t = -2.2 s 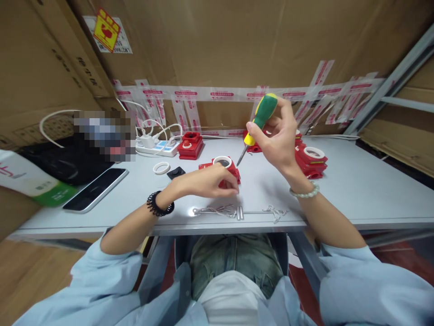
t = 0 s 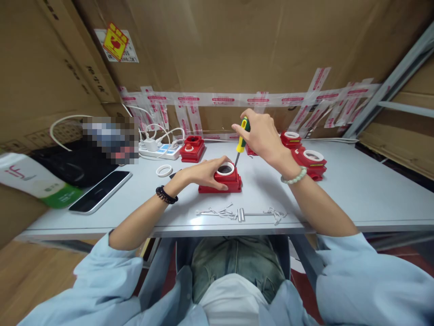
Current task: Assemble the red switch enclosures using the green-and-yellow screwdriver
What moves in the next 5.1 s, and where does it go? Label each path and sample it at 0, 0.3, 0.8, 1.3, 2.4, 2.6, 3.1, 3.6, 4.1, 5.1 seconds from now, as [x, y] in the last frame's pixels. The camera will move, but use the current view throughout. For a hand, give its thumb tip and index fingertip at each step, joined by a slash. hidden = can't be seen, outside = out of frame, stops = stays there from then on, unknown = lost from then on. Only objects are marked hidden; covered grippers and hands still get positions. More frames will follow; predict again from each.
green-and-yellow screwdriver: [242, 139] [240, 139] [243, 136] [240, 138] [239, 136] [242, 135] [240, 135] [236, 135] [237, 133] [259, 114]
left hand: [226, 190]/[232, 168] [233, 177]/[235, 161] [246, 158]/[237, 157] [246, 160]/[239, 160] [243, 159]/[235, 153] [243, 159]/[239, 157] [243, 158]/[237, 158] [242, 158]/[235, 154] [242, 158]/[236, 155] [236, 158]/[235, 161]
right hand: [230, 127]/[237, 121] [236, 130]/[229, 118] [231, 130]/[234, 114] [231, 135]/[235, 119] [228, 135]/[239, 129] [228, 133]/[239, 128] [231, 134]/[242, 132] [230, 137]/[239, 131] [229, 138]/[241, 135] [246, 115]/[253, 110]

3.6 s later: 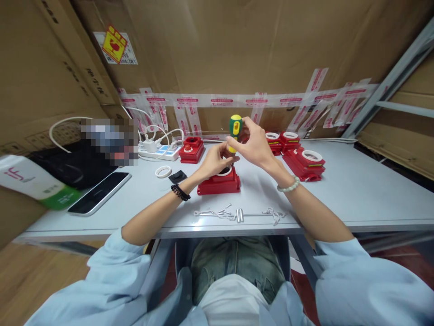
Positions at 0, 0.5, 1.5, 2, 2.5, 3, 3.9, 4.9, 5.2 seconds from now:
green-and-yellow screwdriver: [234, 136] [235, 134] [257, 115] [261, 121] [261, 120] [237, 139] [231, 151] stops
red enclosure cover with white ring: [220, 177] [220, 177] [220, 177] [220, 177] [220, 177] [242, 177] [241, 181] stops
red enclosure base: [219, 188] [219, 188] [219, 188] [219, 188] [219, 188] [243, 188] stops
left hand: [241, 159]/[234, 155] [241, 159]/[235, 155] [234, 159]/[233, 162] [231, 202]/[233, 208] [211, 179]/[210, 161] [237, 191]/[232, 173] [236, 191]/[231, 176] [231, 176]/[231, 177] [233, 177]/[232, 180]
right hand: [229, 137]/[238, 132] [227, 139]/[240, 135] [244, 116]/[251, 111] [248, 120]/[254, 114] [248, 122]/[256, 110] [230, 143]/[234, 115] [221, 157]/[224, 134] [220, 152]/[214, 129] [214, 159]/[217, 141]

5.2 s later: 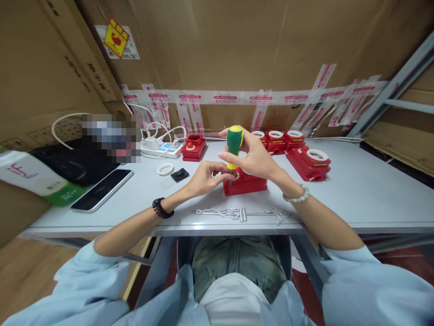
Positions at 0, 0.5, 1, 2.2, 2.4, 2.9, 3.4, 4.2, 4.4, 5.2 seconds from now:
green-and-yellow screwdriver: [233, 149] [225, 147] [229, 146] [240, 146] [243, 147] [241, 145] [230, 144] [256, 124] [253, 128] [233, 136]
left hand: [237, 176]/[235, 178] [239, 176]/[226, 176] [239, 179]/[229, 176] [238, 179]/[231, 176] [237, 178]/[237, 177] [237, 177]/[234, 177] [231, 183]/[227, 184] [240, 211]/[240, 211] [238, 211]/[238, 213] [236, 186]/[232, 174]
right hand: [218, 158]/[221, 139] [217, 162]/[222, 160] [220, 160]/[222, 159] [224, 157]/[224, 157] [226, 154]/[226, 156] [222, 155]/[223, 154] [222, 156]/[223, 152] [247, 131]/[250, 128] [244, 135]/[248, 131] [226, 141]/[234, 119]

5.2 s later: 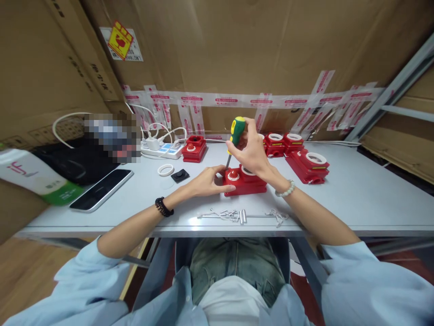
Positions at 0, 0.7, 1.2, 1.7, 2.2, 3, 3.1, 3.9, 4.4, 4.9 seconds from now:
green-and-yellow screwdriver: [234, 139] [225, 141] [230, 139] [227, 141] [228, 143] [228, 140] [229, 142] [234, 146] [230, 145] [233, 149]
red enclosure cover with white ring: [245, 177] [245, 177] [245, 177] [245, 177] [245, 177] [236, 169] stops
red enclosure base: [245, 189] [245, 189] [245, 189] [245, 189] [245, 189] [235, 180] stops
left hand: [236, 188]/[232, 175] [234, 188]/[229, 178] [234, 188]/[230, 178] [235, 187]/[230, 175] [234, 163]/[233, 165] [233, 162]/[230, 162] [233, 161]/[229, 164] [237, 176]/[236, 157] [239, 185]/[245, 157] [239, 186]/[246, 157]
right hand: [227, 143]/[235, 122] [221, 145]/[227, 124] [221, 143]/[226, 123] [220, 153]/[217, 134] [223, 161]/[226, 145] [220, 152]/[223, 147] [220, 156]/[223, 153] [217, 147]/[233, 148] [217, 136]/[229, 132] [224, 134]/[229, 133]

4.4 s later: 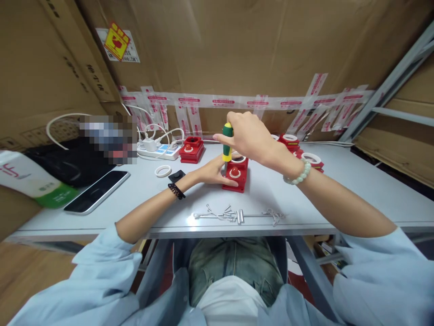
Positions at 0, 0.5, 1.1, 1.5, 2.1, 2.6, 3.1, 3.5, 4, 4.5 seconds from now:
green-and-yellow screwdriver: [227, 146] [230, 149] [227, 148] [225, 148] [224, 144] [226, 143] [225, 143] [226, 141] [230, 141] [233, 137]
left hand: [236, 186]/[242, 157] [237, 186]/[243, 157] [236, 186]/[242, 158] [237, 186]/[243, 156] [232, 171]/[228, 170] [233, 171]/[224, 168] [232, 173]/[227, 167] [231, 171]/[226, 169] [233, 171]/[225, 166] [227, 173]/[223, 172]
right hand: [214, 137]/[226, 133] [221, 135]/[226, 134] [217, 150]/[218, 136] [217, 147]/[217, 135] [213, 144]/[222, 134] [215, 145]/[220, 134] [219, 150]/[224, 139] [222, 154]/[224, 143] [224, 151]/[225, 144] [225, 148]/[228, 139]

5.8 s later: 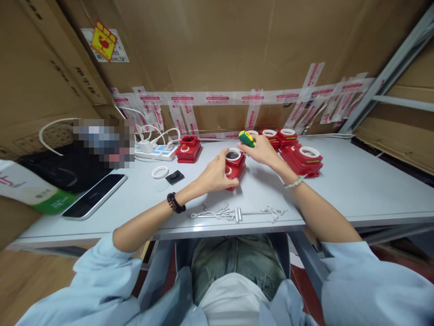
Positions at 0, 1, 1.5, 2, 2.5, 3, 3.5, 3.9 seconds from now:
green-and-yellow screwdriver: [248, 139] [270, 129] [269, 130] [264, 132] [264, 132] [262, 132] [252, 139] [256, 135]
red enclosure cover with white ring: [233, 164] [241, 128] [241, 128] [237, 130] [238, 130] [236, 131] [224, 146] [231, 140]
black square plate: hidden [227, 162] [226, 159] [175, 169] [177, 171] [177, 171] hidden hidden
clear round disc: hidden [230, 181] [230, 181] [230, 181] [231, 180] [161, 176] hidden hidden
left hand: [236, 181]/[231, 149] [226, 159]/[217, 141] [228, 158]/[230, 151] [182, 166]/[181, 163] [235, 182]/[230, 178] [170, 173]/[166, 173] [196, 160]/[193, 150] [227, 149]/[229, 137]
right hand: [238, 145]/[244, 147] [244, 133]/[255, 132] [244, 132]/[255, 131] [240, 137]/[254, 134] [240, 138]/[256, 133] [239, 139]/[254, 134] [232, 154]/[240, 142] [236, 151]/[243, 135]

